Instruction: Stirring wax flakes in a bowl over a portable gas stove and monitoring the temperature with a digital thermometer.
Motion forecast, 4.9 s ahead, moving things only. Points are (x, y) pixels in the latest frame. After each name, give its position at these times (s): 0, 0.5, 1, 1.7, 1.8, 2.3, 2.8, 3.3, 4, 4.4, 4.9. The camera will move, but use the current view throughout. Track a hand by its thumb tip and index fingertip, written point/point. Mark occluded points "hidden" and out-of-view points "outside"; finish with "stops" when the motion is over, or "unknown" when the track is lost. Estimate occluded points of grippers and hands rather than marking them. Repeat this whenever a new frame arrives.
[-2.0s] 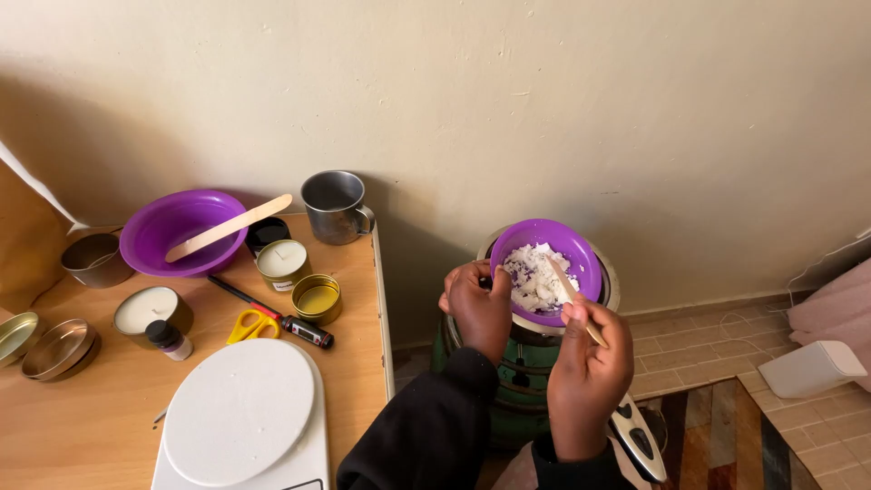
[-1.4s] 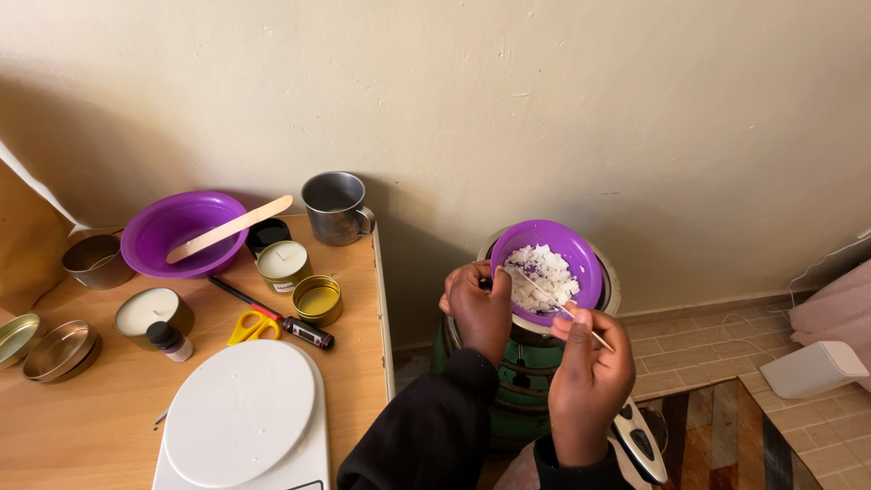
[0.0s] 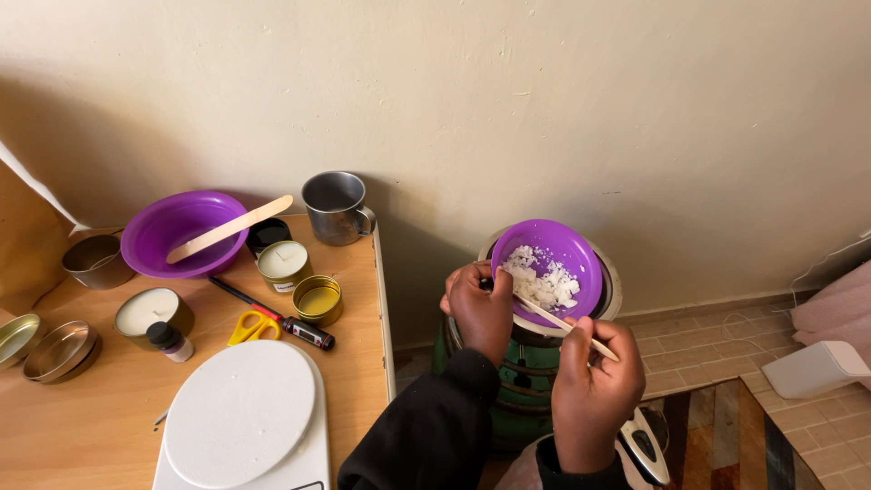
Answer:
wooden stirring stick: (566, 327) (568, 304) (562, 320) (584, 307) (582, 305) (583, 312) (590, 314) (591, 305) (570, 305) (575, 320) (553, 313)
right hand: (579, 326)/(576, 333) (569, 315)/(569, 311) (570, 321)/(574, 324) (594, 321)/(596, 314) (590, 320)/(591, 307) (598, 326)/(591, 308) (597, 324)/(589, 316) (602, 319)/(598, 306) (578, 313)/(566, 305) (589, 322)/(587, 321) (553, 317)/(547, 306)

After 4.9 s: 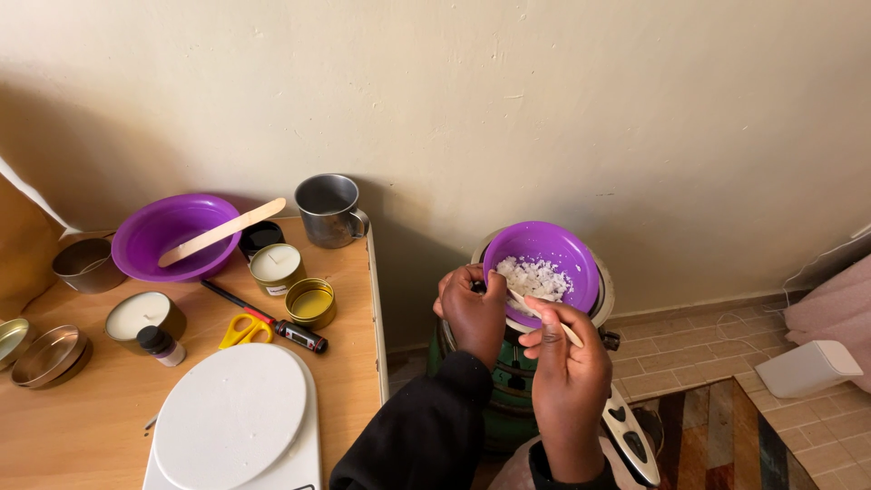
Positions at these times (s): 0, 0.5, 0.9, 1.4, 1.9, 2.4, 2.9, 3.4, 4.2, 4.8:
wooden stirring stick: (544, 316) (552, 316) (574, 313) (576, 313) (587, 311) (582, 303) (565, 305) (584, 324) (602, 324) (575, 300)
right hand: (545, 320)/(539, 308) (552, 320)/(549, 318) (589, 310)/(603, 307) (579, 308)/(591, 314) (594, 319)/(613, 309) (606, 315)/(617, 306) (579, 312)/(601, 301) (613, 329)/(632, 330) (616, 327)/(632, 331) (584, 317)/(589, 310)

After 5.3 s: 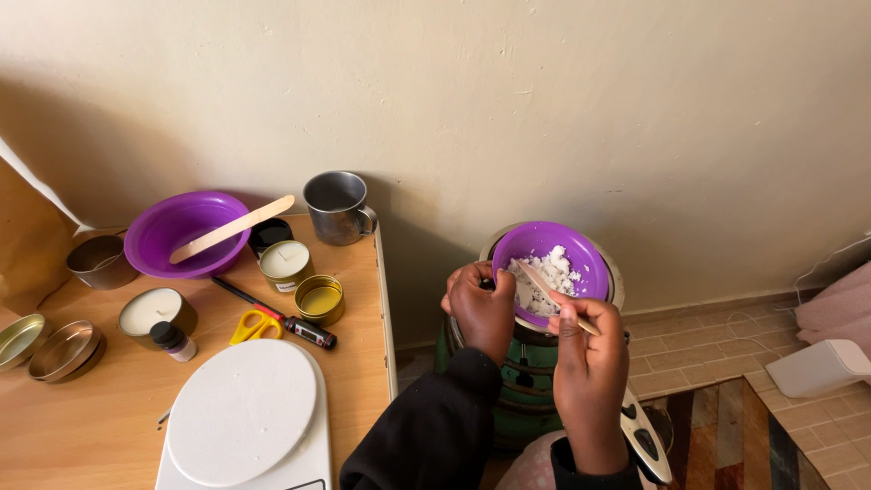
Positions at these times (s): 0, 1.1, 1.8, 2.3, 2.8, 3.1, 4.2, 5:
wooden stirring stick: (558, 298) (584, 303) (586, 313) (583, 319) (598, 307) (593, 300) (596, 300) (598, 311)
right hand: (566, 312)/(564, 306) (614, 317)/(621, 305) (593, 315)/(600, 308) (601, 311)/(603, 313) (608, 306)/(621, 309) (604, 303)/(616, 303) (603, 314)/(610, 313) (609, 316)/(610, 317)

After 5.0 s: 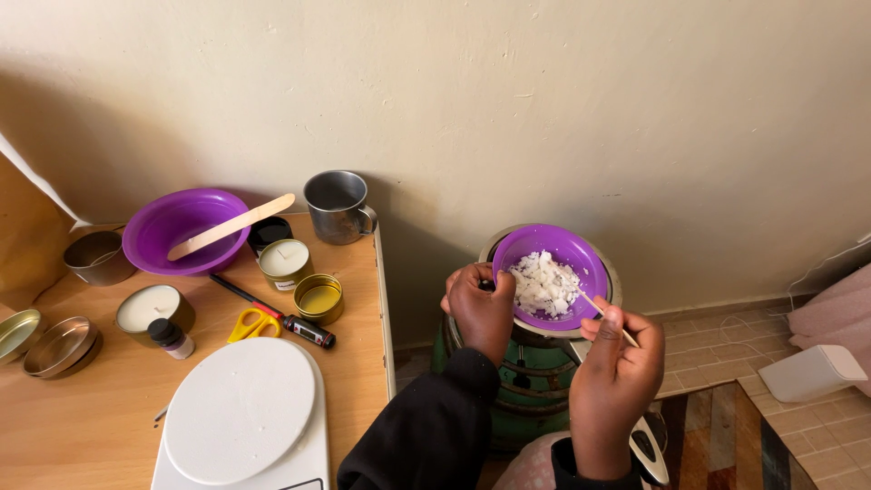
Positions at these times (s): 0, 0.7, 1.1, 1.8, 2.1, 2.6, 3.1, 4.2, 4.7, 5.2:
wooden stirring stick: (599, 310) (592, 317) (585, 331) (551, 301) (564, 302) (597, 301) (581, 305) (592, 322) (584, 305) (585, 318)
right hand: (609, 316)/(610, 317) (603, 320)/(602, 326) (613, 331)/(618, 341) (559, 322)/(559, 298) (567, 321)/(568, 295) (601, 321)/(605, 301) (590, 320)/(584, 303) (599, 322)/(618, 323) (586, 313)/(600, 311) (592, 310)/(605, 317)

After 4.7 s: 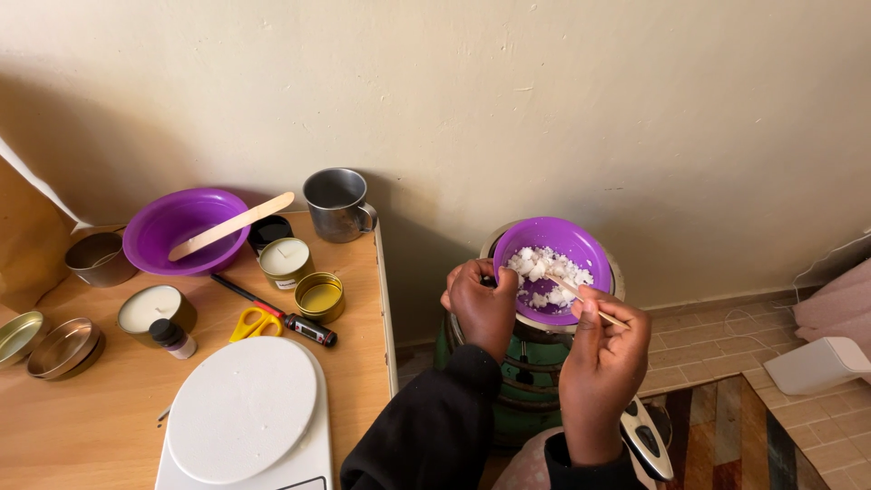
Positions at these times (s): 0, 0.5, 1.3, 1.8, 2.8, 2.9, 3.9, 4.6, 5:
wooden stirring stick: (584, 299) (584, 312) (598, 304) (596, 298) (592, 313) (591, 314) (589, 323) (589, 310) (563, 311)
right hand: (586, 308)/(600, 305) (592, 305)/(604, 312) (603, 317)/(626, 295) (603, 316)/(613, 292) (601, 323)/(607, 311) (598, 325)/(606, 315) (611, 329)/(617, 326) (592, 324)/(602, 313) (567, 321)/(572, 309)

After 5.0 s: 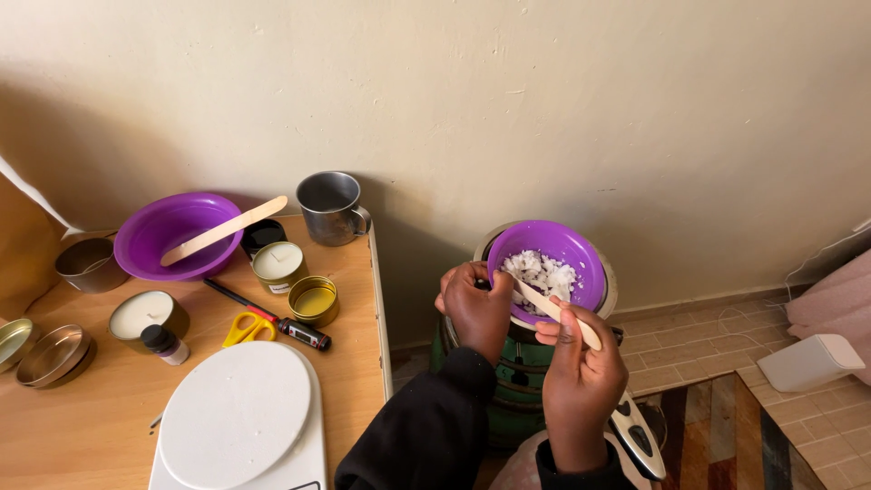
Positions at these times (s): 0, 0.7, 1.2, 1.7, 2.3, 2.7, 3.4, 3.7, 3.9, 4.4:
wooden stirring stick: (555, 312) (585, 304) (569, 308) (581, 317) (578, 308) (597, 323) (569, 310) (569, 307) (559, 312) (543, 316)
right hand: (560, 321)/(564, 309) (592, 323)/(600, 308) (567, 316)/(561, 303) (596, 319)/(603, 323) (582, 315)/(594, 314) (609, 324)/(618, 326) (565, 327)/(578, 323) (568, 332)/(579, 321) (555, 332)/(564, 317) (518, 340)/(534, 321)

